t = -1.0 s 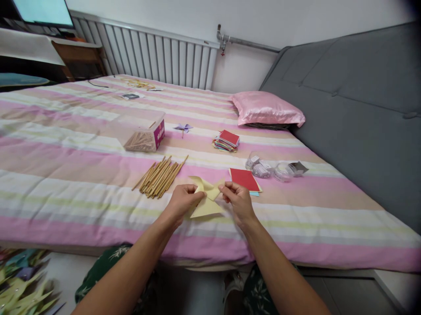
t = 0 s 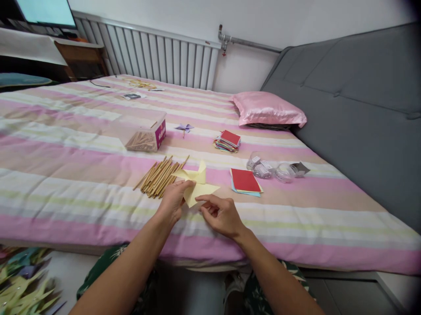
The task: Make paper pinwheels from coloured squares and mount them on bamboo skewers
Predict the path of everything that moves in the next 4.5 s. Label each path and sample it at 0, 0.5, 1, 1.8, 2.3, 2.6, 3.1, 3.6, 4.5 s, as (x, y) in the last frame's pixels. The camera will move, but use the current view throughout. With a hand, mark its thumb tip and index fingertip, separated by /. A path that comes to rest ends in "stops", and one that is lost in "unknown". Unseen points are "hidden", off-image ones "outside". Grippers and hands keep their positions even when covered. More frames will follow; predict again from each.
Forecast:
yellow paper pinwheel: (197, 186) (200, 187) (203, 183) (208, 184) (201, 181) stops
left hand: (197, 182)/(194, 183) (202, 185)/(197, 189) (205, 185)/(200, 193) (208, 188)/(207, 196) (201, 183)/(198, 189) (200, 182)/(195, 190) (198, 181)/(197, 187) stops
right hand: (204, 209)/(195, 200) (203, 199)/(202, 199) (212, 190)/(210, 194) (212, 189)/(211, 193) (217, 188)/(218, 184) (256, 173)/(256, 165) (250, 169)/(253, 167) (247, 169)/(252, 168) unknown

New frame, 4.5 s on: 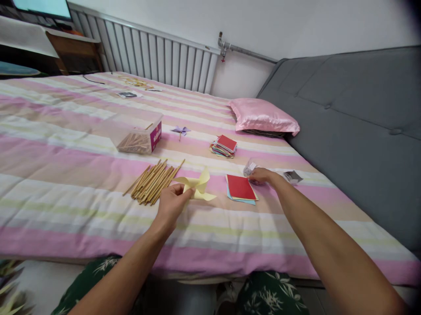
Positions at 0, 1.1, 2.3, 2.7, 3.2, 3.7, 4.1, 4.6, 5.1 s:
yellow paper pinwheel: (197, 186) (196, 186) (191, 183) (195, 185) (196, 186) (198, 173) (200, 156) (210, 143) (210, 145)
bunch of metal thumbtacks: hidden (256, 167) (216, 192) (216, 192) (216, 194) (213, 194) (213, 194) (212, 192) (212, 189)
left hand: (196, 189)/(194, 194) (195, 189)/(194, 194) (189, 186)/(187, 190) (193, 188)/(191, 193) (195, 187)/(191, 193) (199, 175)/(195, 180) (201, 158)/(198, 164) (210, 145)/(208, 150) (212, 149)/(210, 155)

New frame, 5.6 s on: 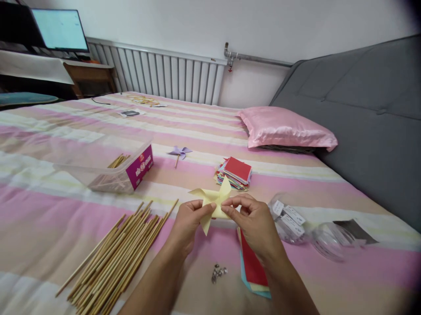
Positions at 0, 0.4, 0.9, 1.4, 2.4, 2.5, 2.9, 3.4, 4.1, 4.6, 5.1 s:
yellow paper pinwheel: (216, 201) (215, 201) (214, 202) (217, 200) (218, 203) (220, 204) (219, 203) (220, 206) (227, 202) stops
bamboo skewer: (157, 233) (157, 233) (157, 233) (157, 233) (157, 233) (157, 233) (157, 233) (157, 233) (170, 213) (164, 207) (161, 211)
left hand: (219, 204)/(218, 210) (223, 206)/(216, 217) (221, 207)/(214, 218) (221, 206)/(211, 219) (218, 208)/(212, 221) (219, 208)/(213, 219) (218, 209)/(213, 220) (222, 213)/(216, 219) (167, 219)/(165, 218) (164, 206)/(164, 209) (169, 193)/(168, 197)
right hand: (223, 205)/(221, 206) (219, 207)/(219, 205) (219, 205)/(218, 205) (218, 204)/(227, 191) (218, 204)/(214, 201) (218, 204)/(215, 201) (217, 204)/(214, 200) (218, 209)/(216, 204) (226, 203)/(225, 194) (227, 203)/(226, 193) (228, 201)/(226, 191)

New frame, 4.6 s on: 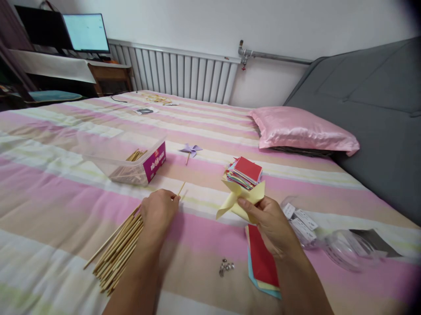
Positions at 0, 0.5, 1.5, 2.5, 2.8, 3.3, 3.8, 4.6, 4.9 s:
yellow paper pinwheel: (240, 198) (241, 198) (248, 223) (248, 221) stops
bamboo skewer: (176, 199) (174, 202) (210, 210) (214, 212) stops
left hand: (176, 198)/(176, 201) (183, 186)/(182, 190) (224, 209)/(230, 207) (225, 213)/(230, 208) (225, 216)/(230, 210) (222, 212)/(227, 210) (223, 215)/(229, 211) stops
right hand: (239, 198)/(237, 190) (240, 197)/(237, 187) (246, 216)/(248, 214) (245, 217)/(250, 213) (246, 219)/(250, 215) stops

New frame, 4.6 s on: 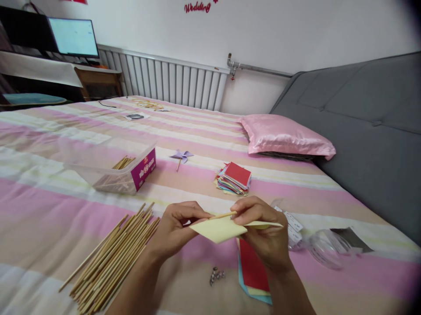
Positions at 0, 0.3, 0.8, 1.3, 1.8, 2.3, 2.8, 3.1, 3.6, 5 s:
yellow paper pinwheel: (232, 227) (232, 228) (232, 228) (232, 229) (232, 227) (230, 226) (241, 208) (248, 194) (237, 177) (241, 178)
bamboo skewer: (204, 220) (204, 220) (204, 220) (204, 221) (205, 221) (212, 218) (211, 217) (208, 213) (202, 204) (206, 205)
single silver thumbtack: hidden hidden hidden hidden hidden hidden hidden (248, 193) (237, 176) (241, 177)
left hand: (211, 224)/(217, 220) (211, 225)/(217, 221) (212, 225)/(216, 221) (212, 222)/(216, 221) (212, 224)/(216, 222) (213, 225)/(217, 226) (214, 217)/(218, 224) (208, 215)/(209, 225) (202, 205)/(205, 215) (205, 207)/(207, 216)
right hand: (231, 225)/(236, 224) (231, 226)/(236, 225) (232, 225)/(236, 225) (232, 226)/(236, 225) (233, 224)/(237, 224) (233, 221)/(237, 224) (240, 206)/(244, 203) (253, 190)/(252, 183) (255, 189)/(253, 191) (240, 192)/(236, 190)

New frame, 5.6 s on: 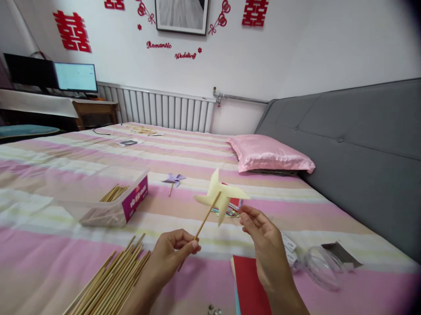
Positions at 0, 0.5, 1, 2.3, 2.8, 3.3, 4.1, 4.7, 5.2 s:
yellow paper pinwheel: (220, 194) (239, 207) (241, 214) (241, 216) (211, 191) (217, 196) (219, 197) (203, 189) (197, 190)
bamboo skewer: (198, 234) (210, 245) (211, 249) (210, 249) (201, 233) (203, 237) (204, 238) (197, 231) (193, 233)
single silver thumbtack: hidden hidden hidden hidden (211, 189) (217, 194) (219, 196) (203, 187) (197, 190)
left hand: (201, 239)/(197, 249) (211, 255)/(206, 262) (212, 258)/(208, 265) (210, 257)/(209, 264) (204, 238)/(206, 245) (207, 243)/(208, 252) (208, 244)/(209, 254) (202, 236)/(203, 243) (196, 237)/(198, 242)
right hand: (242, 213)/(242, 207) (246, 212)/(241, 204) (245, 213)/(244, 209) (242, 216)/(243, 208) (237, 216)/(239, 210) (233, 215)/(229, 223) (234, 216)/(232, 224) (205, 250)/(204, 251) (189, 258)/(189, 260)

